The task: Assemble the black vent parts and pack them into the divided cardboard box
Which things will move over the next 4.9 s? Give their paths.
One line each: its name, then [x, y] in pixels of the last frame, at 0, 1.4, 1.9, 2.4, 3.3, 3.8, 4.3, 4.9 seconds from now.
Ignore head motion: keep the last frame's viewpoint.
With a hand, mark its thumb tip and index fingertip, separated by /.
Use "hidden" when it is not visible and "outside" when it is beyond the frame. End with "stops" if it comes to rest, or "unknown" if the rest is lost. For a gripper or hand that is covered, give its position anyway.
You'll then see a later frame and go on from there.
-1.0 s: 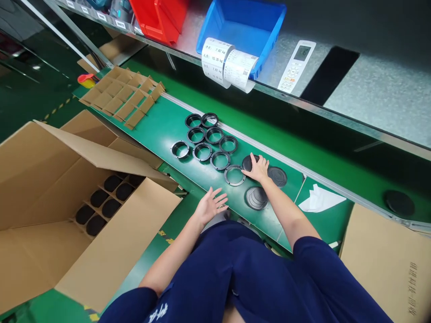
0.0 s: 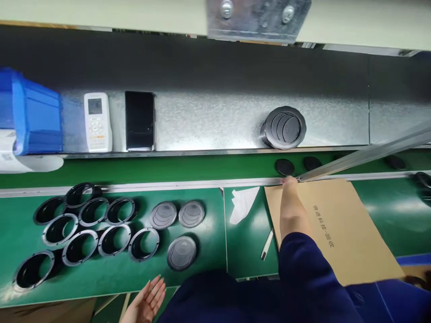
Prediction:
black round vent: [164, 214] [164, 214] [164, 214] [164, 214] hidden hidden outside outside
black round vent: [285, 167] [120, 287] [104, 295] [161, 234] [178, 236] [154, 268] outside outside
left hand: [154, 286]/[158, 275] outside/[92, 296] outside/[91, 294] [77, 321]/[116, 292] [183, 250]/[180, 227] [156, 288]/[142, 256] outside outside
right hand: [279, 160]/[275, 162] [89, 301]/[95, 295] outside/[81, 313] [145, 263]/[145, 232] unknown

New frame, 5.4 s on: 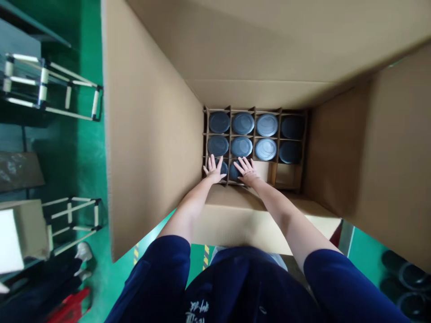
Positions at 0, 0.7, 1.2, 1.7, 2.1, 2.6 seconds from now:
black round vent: outside outside outside [363, 279] [321, 213] [284, 174]
black round vent: outside outside outside outside [282, 175] [262, 171]
left hand: [225, 176]/[220, 158] [324, 221]/[317, 204] outside outside [284, 200]/[287, 170] [268, 184]/[272, 170]
right hand: [239, 178]/[235, 164] [412, 291]/[412, 280] [374, 315]/[400, 316] unknown

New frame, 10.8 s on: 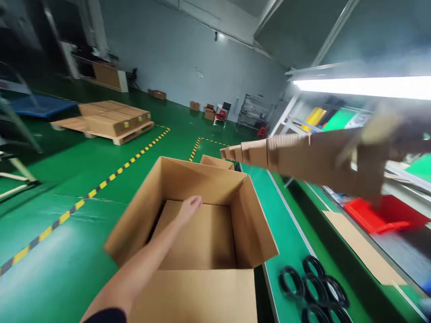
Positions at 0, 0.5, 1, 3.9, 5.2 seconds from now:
cardboard divider grid: hidden [254, 202] [241, 185] [196, 223] [200, 231]
left hand: [199, 197]/[201, 198] [177, 225]/[190, 201] [160, 203]/[159, 193] [187, 276]/[185, 282] [157, 237]/[152, 228]

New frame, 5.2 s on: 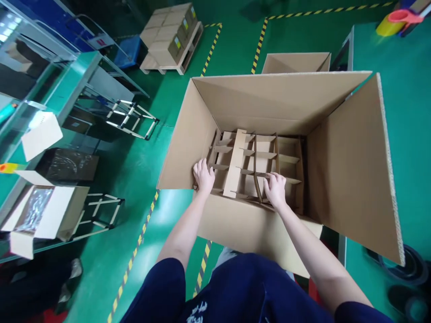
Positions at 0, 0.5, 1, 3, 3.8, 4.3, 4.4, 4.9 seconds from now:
left hand: [211, 167]/[207, 159] [212, 171]/[212, 161] [217, 164]/[213, 152] [208, 180]/[207, 174] [211, 180]/[210, 175] [211, 178]/[207, 168] [211, 178]/[207, 165] [210, 175]/[208, 162]
right hand: [264, 179]/[264, 174] [282, 172]/[283, 165] [299, 177]/[301, 167] [300, 195]/[304, 188] [292, 171]/[299, 170] unknown

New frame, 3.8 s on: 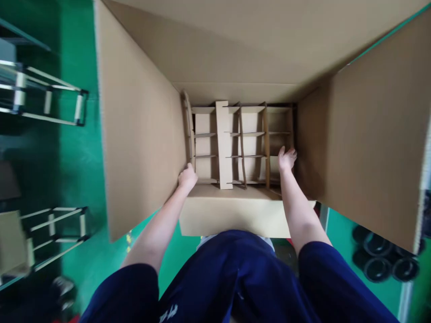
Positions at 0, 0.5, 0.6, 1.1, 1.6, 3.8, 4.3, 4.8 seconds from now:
cardboard divider grid: [240, 145] [241, 145] [240, 145] [246, 146] [249, 148] [247, 148] [248, 146] [247, 143]
left hand: [196, 174]/[193, 168] [194, 172]/[187, 161] [194, 172]/[186, 157] [193, 168]/[186, 153] [194, 167]/[190, 149] [209, 164]/[214, 158] [209, 155]/[212, 148] [212, 136]/[215, 138]

